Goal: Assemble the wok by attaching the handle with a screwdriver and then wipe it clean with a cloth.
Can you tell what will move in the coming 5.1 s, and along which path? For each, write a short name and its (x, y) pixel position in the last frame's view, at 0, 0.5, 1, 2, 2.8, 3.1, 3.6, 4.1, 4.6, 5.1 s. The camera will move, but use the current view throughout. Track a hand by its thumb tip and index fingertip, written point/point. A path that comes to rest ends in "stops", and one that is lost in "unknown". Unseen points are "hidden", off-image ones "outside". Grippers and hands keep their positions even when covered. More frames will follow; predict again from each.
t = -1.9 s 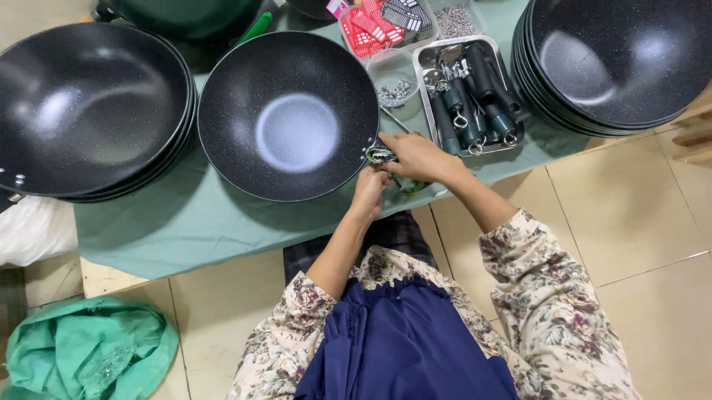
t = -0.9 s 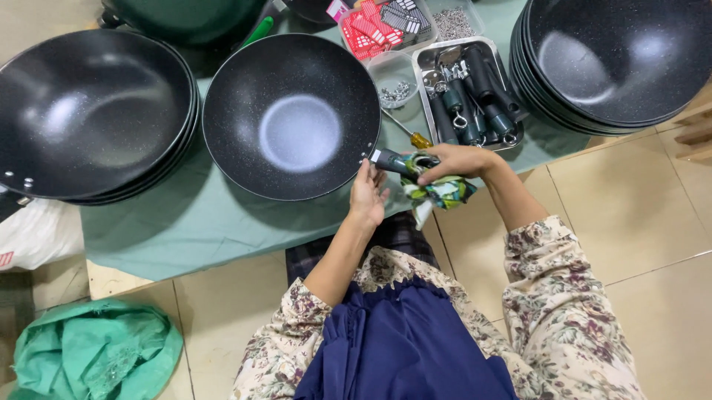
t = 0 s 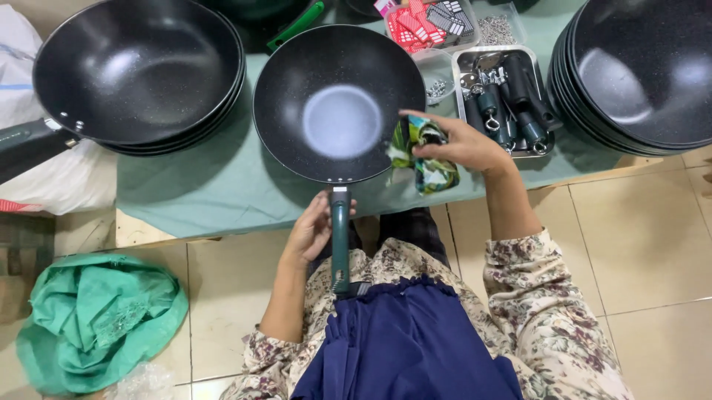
black and green wok with dark green handle: (339, 104) (338, 114) (343, 121) (343, 124) (342, 120) (340, 118) (340, 120) stops
green patterned cloth: (423, 153) (336, 162) (342, 96) (292, 55) (322, 92) (289, 154) (341, 160) (315, 128) (375, 55) (362, 75)
left hand: (327, 198)/(329, 193) (238, 197)/(238, 184) (217, 160)/(227, 163) (212, 146)/(224, 152) (212, 148)/(223, 154) (211, 148)/(222, 154) (209, 147)/(221, 151) (210, 147)/(222, 151) (211, 148)/(221, 157) (215, 151)/(225, 160)
right hand: (411, 161)/(398, 120) (320, 188)/(334, 182) (317, 129)/(335, 111) (301, 89)/(267, 68) (308, 133)/(300, 108) (267, 174)/(267, 157) (324, 193)/(326, 188) (299, 178)/(293, 156) (380, 103)/(367, 84) (346, 126)/(338, 95)

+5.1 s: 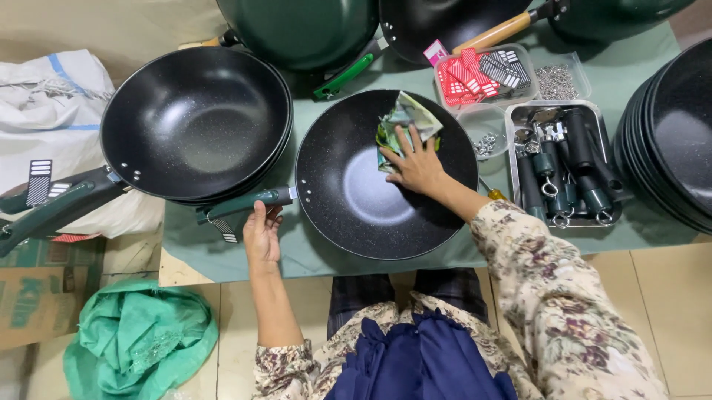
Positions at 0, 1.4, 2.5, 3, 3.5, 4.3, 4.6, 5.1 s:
black and green wok with dark green handle: (386, 174) (383, 174) (393, 211) (382, 197) (374, 185) stops
green patterned cloth: (406, 129) (401, 99) (475, 247) (492, 229) (409, 138) (356, 180) (358, 134) (410, 214)
left hand: (257, 202)/(265, 210) (259, 216)/(269, 223) (265, 225)/(271, 223) (269, 218)/(273, 211) stops
right hand: (387, 178)/(381, 147) (420, 93)/(408, 79) (473, 257)/(472, 249) (504, 238)/(515, 203) (395, 151)/(401, 132) (345, 219)/(339, 190) (333, 164)/(339, 140) (385, 249)/(396, 222)

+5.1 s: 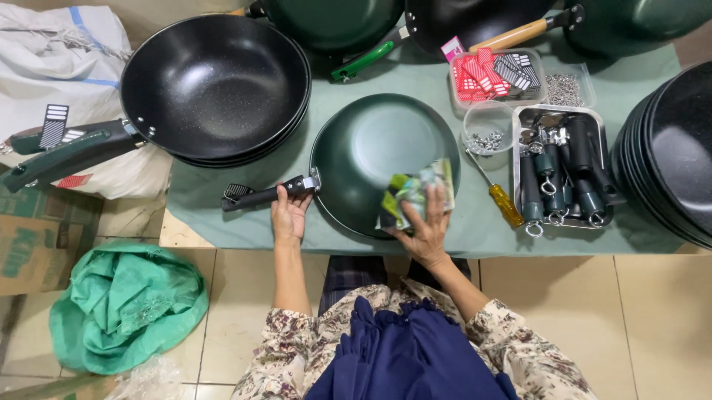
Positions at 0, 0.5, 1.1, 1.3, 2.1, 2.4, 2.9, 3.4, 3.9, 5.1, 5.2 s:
black and green wok with dark green handle: (385, 166) (384, 167) (387, 168) (387, 169) (387, 168) (386, 169) (386, 169) (383, 169) (385, 164) (392, 176) (393, 180)
green patterned cloth: (416, 194) (428, 130) (341, 112) (327, 139) (355, 149) (425, 141) (370, 177) (263, 174) (318, 168) (320, 143) (330, 133)
left hand: (279, 185)/(281, 180) (279, 185)/(283, 180) (277, 186)/(281, 181) (280, 185)/(282, 180) (279, 187)/(281, 182) (280, 187)/(283, 181) (279, 187)/(281, 181) (242, 197)/(271, 172) (249, 197)/(275, 173) (269, 210)/(288, 210) (269, 213)/(287, 214)
right hand: (388, 226)/(401, 201) (407, 152)/(429, 121) (313, 130)/(326, 120) (311, 178)/(312, 154) (336, 191)/(334, 159) (404, 163)/(414, 140) (348, 211)/(350, 185) (270, 192)/(255, 185) (325, 193)/(313, 190) (308, 164)/(309, 157) (313, 146)/(313, 139)

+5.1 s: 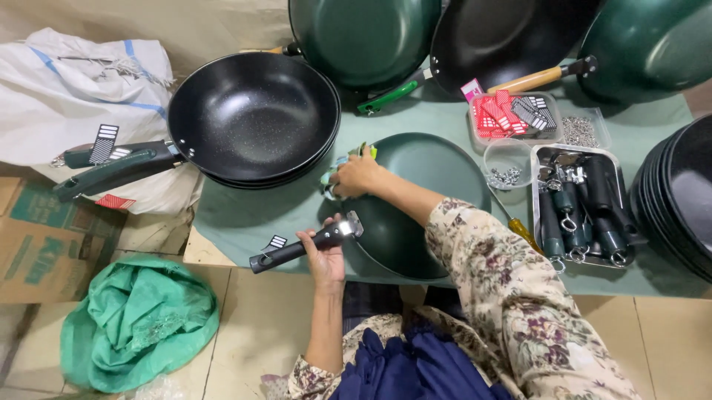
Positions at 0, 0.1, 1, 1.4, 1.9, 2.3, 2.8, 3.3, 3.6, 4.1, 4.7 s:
black and green wok with dark green handle: (415, 206) (416, 209) (417, 145) (422, 162) (419, 196) (425, 198) (428, 197) (432, 196) (431, 196) (405, 204) (398, 207)
green patterned cloth: (345, 170) (355, 162) (494, 83) (505, 155) (475, 248) (408, 231) (363, 168) (375, 119) (470, 156) (531, 235) (500, 214)
left hand: (296, 233)/(314, 233) (296, 236)/(313, 237) (266, 171)/(280, 176) (280, 142)/(284, 151) (302, 163)/(291, 167) (304, 175)/(294, 178) (310, 181)/(297, 185) (318, 180)/(302, 184) (314, 181)/(300, 185) (283, 195)/(273, 198) (274, 207)/(270, 203)
right hand: (333, 190)/(333, 183) (339, 173)/(338, 166) (483, 79)/(487, 79) (503, 153)/(497, 137) (466, 249)/(454, 235) (410, 259)/(394, 239) (342, 189)/(353, 151) (375, 137)/(364, 115) (471, 171)/(464, 149) (551, 243)/(551, 228) (497, 221)/(500, 213)

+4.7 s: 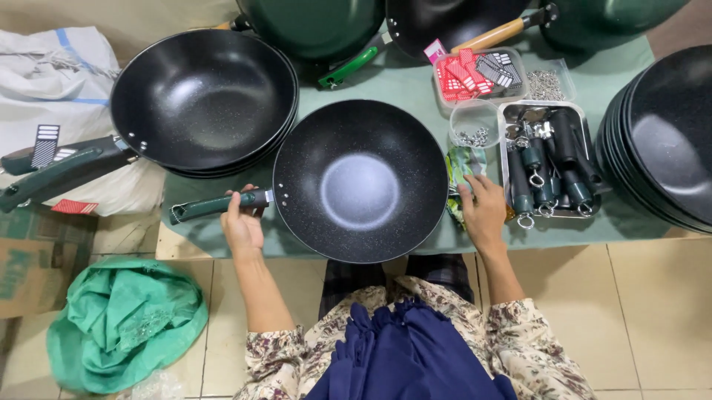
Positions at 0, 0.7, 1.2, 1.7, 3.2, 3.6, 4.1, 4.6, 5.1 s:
black and green wok with dark green handle: (360, 181) (390, 191) (255, 82) (221, 88) (206, 96) stops
black and green wok without handle: (679, 133) (679, 133) (679, 133) (679, 133) (679, 133) (679, 133) (679, 133) (711, 144) outside
left hand: (235, 194)/(232, 191) (251, 227)/(236, 219) (80, 147)/(64, 152) (80, 146)/(76, 159) (216, 158)/(171, 163) (401, 152)/(399, 136) (638, 158)/(640, 138) (643, 162)/(631, 137) (648, 157)/(636, 133)
right hand: (461, 184)/(465, 177) (461, 204)/(461, 186) (340, 77)/(338, 66) (297, 66)/(293, 59) (303, 152)/(292, 124) (428, 158)/(424, 142) outside outside outside

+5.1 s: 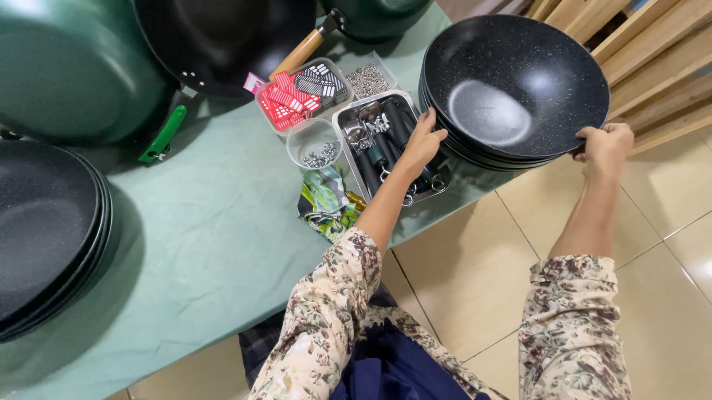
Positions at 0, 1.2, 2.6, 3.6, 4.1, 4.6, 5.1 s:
green patterned cloth: (327, 204) (327, 204) (327, 204) (327, 204) (327, 204) (318, 190) (264, 276)
black and green wok without handle: (516, 87) (357, 93) (221, 216) (227, 205) (228, 192) (217, 181) (224, 184)
left hand: (442, 129)/(431, 108) (314, 213)/(308, 193) (174, 279)/(191, 261) (151, 260)/(155, 249) (222, 269)/(214, 264) (205, 256)/(200, 248) (218, 259)/(214, 252)
right hand: (579, 132)/(603, 140) (435, 114)/(449, 104) (204, 161)/(204, 157) (294, 236)/(301, 244) (309, 223)/(308, 215) (323, 213)/(325, 212) (264, 256)/(265, 250)

